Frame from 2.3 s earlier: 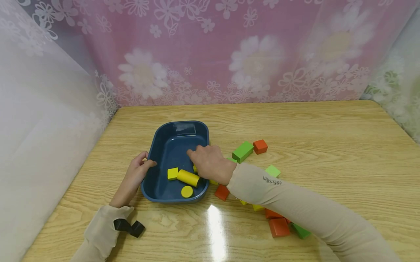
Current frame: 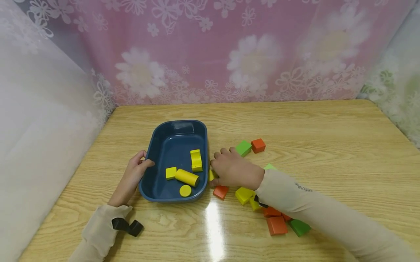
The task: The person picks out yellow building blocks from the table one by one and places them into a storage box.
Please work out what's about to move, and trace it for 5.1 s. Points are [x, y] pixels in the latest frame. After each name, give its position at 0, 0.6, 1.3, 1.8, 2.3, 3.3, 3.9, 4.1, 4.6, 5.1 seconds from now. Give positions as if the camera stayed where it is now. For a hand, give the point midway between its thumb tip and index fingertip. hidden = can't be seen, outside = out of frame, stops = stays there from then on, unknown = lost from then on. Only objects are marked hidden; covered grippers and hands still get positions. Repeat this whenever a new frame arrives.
small yellow cube: [211, 175] [211, 176] [214, 163] [212, 152] [201, 148] [191, 147] [193, 148] stops
right hand: [217, 177] [219, 174] [220, 165] [219, 154] [205, 151] [198, 148] stops

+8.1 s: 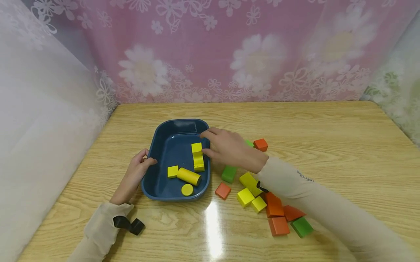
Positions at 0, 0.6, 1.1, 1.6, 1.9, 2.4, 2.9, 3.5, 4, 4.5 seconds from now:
yellow rectangular block: [250, 183] [250, 183] [250, 183] [257, 188] [253, 188] [251, 189] [252, 187] [254, 187] [255, 186] [256, 184]
right hand: [207, 146] [247, 173] [256, 184] [256, 186] [256, 185] [255, 186] [254, 188] [255, 191] [255, 189] [256, 183]

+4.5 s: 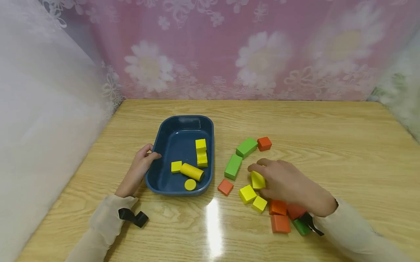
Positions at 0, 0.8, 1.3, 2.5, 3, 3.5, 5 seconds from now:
yellow rectangular block: [258, 180] [206, 149] [199, 150] stops
right hand: [258, 181] [207, 151] [201, 152] [201, 154] [201, 153] [227, 139] [252, 196]

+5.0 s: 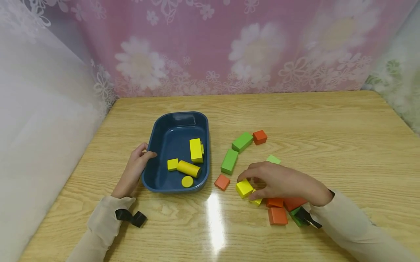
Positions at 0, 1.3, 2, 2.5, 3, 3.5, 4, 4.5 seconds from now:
right hand: [248, 191] [250, 196] [252, 196] [251, 194] [251, 192] [248, 185] [246, 180] [251, 183]

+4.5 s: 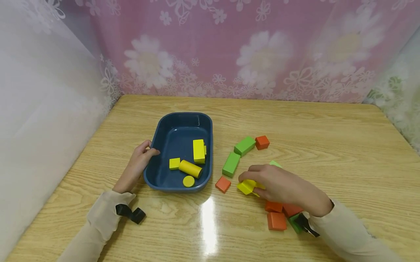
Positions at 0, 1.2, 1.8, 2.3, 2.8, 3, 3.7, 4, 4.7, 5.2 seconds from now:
yellow arch block: [199, 161] [199, 161] hidden hidden [198, 141] stops
small yellow cube: [205, 150] [205, 150] hidden hidden [202, 135] [198, 131] stops
yellow rectangular block: [199, 150] [199, 150] [199, 150] [197, 142] [197, 130] [191, 127] [177, 138] stops
yellow cube: [247, 186] [229, 173] [200, 166] [189, 166] [167, 179] stops
right hand: [251, 186] [234, 174] [205, 167] [193, 168] [192, 165] [193, 164] [193, 164] [192, 164] [228, 146] [252, 173]

